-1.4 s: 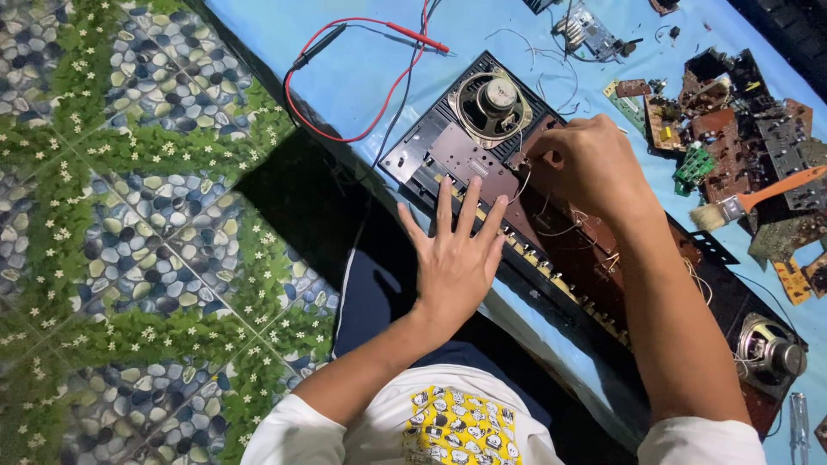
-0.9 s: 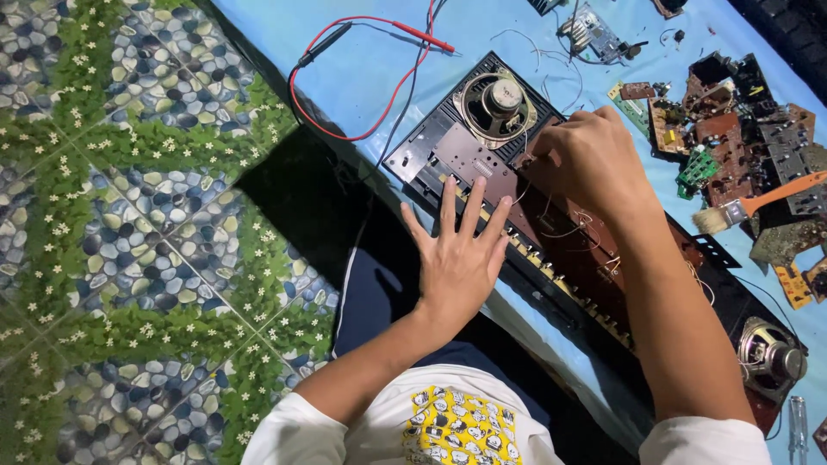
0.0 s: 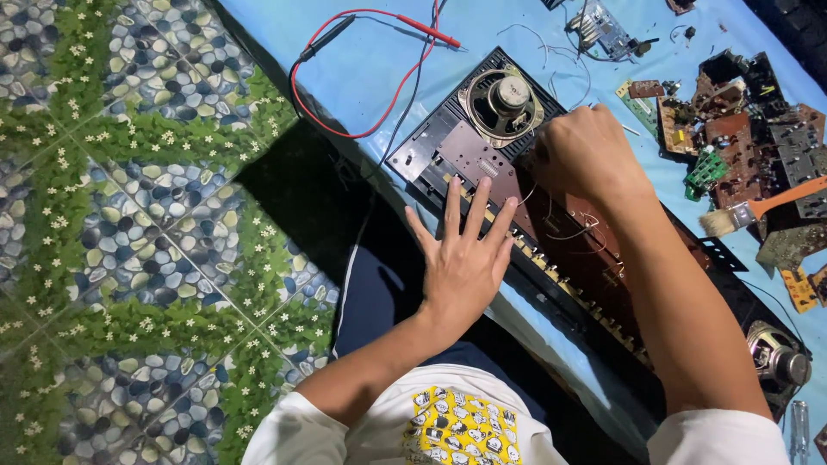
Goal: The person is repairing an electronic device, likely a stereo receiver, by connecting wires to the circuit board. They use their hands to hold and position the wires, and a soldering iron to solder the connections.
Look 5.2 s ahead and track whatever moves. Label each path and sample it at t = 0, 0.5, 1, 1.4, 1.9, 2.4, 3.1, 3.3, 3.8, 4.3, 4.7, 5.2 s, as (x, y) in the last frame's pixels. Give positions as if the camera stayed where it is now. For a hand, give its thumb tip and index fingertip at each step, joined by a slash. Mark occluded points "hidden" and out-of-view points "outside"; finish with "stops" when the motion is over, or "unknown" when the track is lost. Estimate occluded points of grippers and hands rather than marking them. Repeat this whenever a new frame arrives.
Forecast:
short thin dark red wire: hidden hidden hidden hidden hidden (583, 117) (691, 82) (763, 71) (647, 278) (548, 454) outside (523, 460)
left hand: (509, 235)/(515, 199) (510, 237)/(515, 200) (513, 279)/(512, 224) (446, 298)/(453, 287) (419, 310)/(412, 311) (414, 309)/(412, 307) (417, 312)/(416, 306) (423, 315)/(423, 302) (511, 374)/(522, 337) (519, 444)/(516, 441) outside/(517, 456) (458, 447)/(467, 448)
right hand: (546, 162)/(558, 153) (538, 167)/(552, 154) (574, 172)/(570, 141) (634, 115)/(624, 99) (595, 133)/(579, 113) (579, 121)/(579, 116) (701, 76)/(700, 73) (780, 102)/(785, 97) (629, 400)/(626, 392) outside outside outside

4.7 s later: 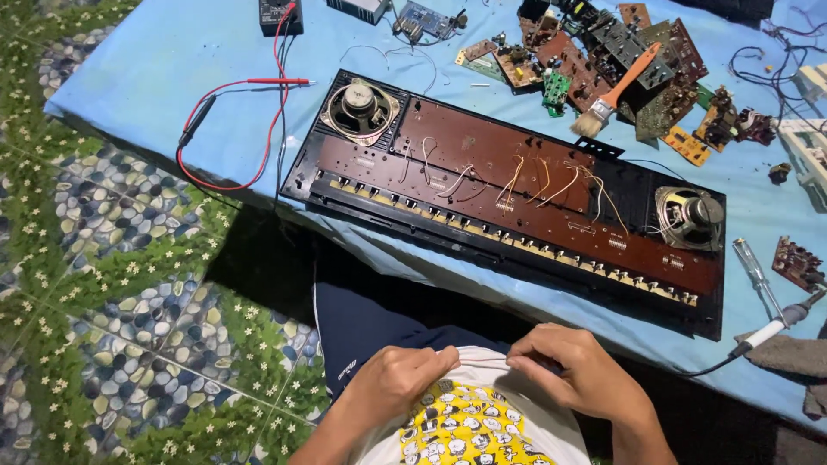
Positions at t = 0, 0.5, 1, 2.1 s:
left hand: (446, 371)/(455, 352) (422, 374)/(421, 368) (451, 363)/(459, 349) (385, 277)/(383, 285)
right hand: (517, 366)/(514, 360) (530, 372)/(532, 372) (500, 361)/(495, 355) (498, 44)/(482, 33)

